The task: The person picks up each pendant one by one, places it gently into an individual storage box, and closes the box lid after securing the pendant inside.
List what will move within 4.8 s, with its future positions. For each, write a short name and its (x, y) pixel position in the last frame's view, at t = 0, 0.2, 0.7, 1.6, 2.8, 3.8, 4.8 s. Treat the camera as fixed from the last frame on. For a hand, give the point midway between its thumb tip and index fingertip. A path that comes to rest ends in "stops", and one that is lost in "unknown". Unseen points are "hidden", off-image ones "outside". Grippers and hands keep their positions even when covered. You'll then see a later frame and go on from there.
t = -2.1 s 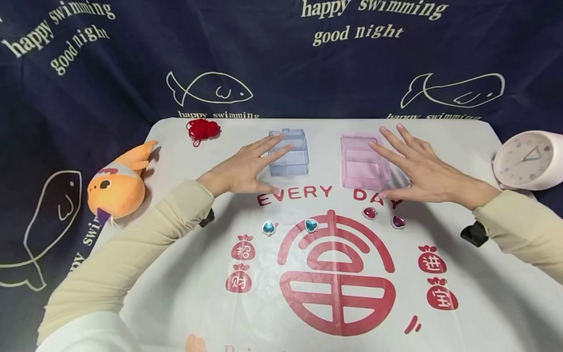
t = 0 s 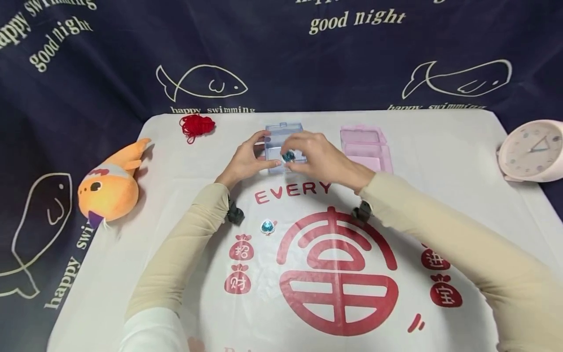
blue gem pendant: (289, 156) (284, 140) (278, 145) (276, 153) stops
blue gem pendant: (267, 227) (267, 227) (267, 227) (267, 227) (267, 227) (269, 229) (284, 151)
right hand: (289, 160) (283, 144) (278, 147) (280, 159) (281, 187) (273, 233) (288, 152)

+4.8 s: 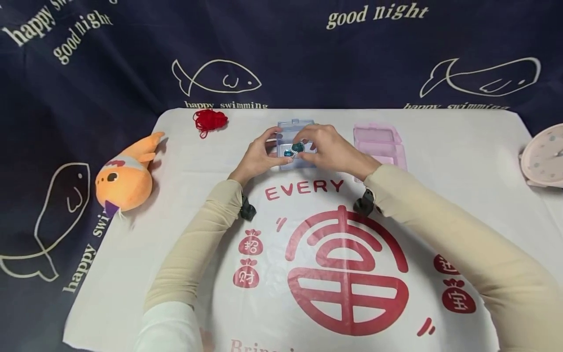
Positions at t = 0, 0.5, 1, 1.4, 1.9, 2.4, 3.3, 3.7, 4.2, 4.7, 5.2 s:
magenta gem pendant: (384, 208) (384, 208) (384, 208) (384, 208) (384, 208) (384, 208) (384, 208) (385, 208) (392, 192) (385, 163) (375, 158)
left hand: (292, 143) (292, 143) (292, 143) (291, 144) (291, 143) (321, 132) (378, 156) stops
right hand: (301, 149) (304, 144) (309, 152) (307, 154) (307, 146) (371, 153) (387, 211) (389, 210) (396, 195) (389, 164) (379, 160)

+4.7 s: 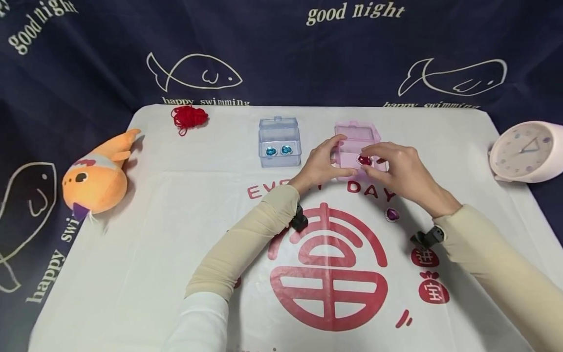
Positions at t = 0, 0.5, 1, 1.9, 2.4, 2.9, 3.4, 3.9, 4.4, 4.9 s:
magenta gem pendant: (364, 160) (355, 156) (348, 158) (346, 163) stops
magenta gem pendant: (392, 214) (392, 214) (392, 214) (392, 214) (394, 214) (394, 214) (396, 179) (374, 153) (365, 158) (361, 163)
right hand: (369, 161) (360, 158) (353, 162) (388, 174) (395, 216) (396, 219) (400, 181) (378, 155) (368, 162) (367, 166)

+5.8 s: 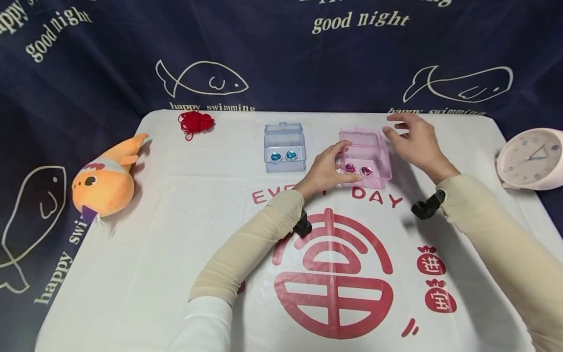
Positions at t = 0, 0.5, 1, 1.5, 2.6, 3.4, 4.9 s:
left hand: (363, 161) (362, 161) (360, 161) (361, 157) (362, 156) (277, 139) (279, 142)
right hand: (392, 125) (387, 133) (394, 112) (391, 141) (381, 165) (315, 115) (301, 110)

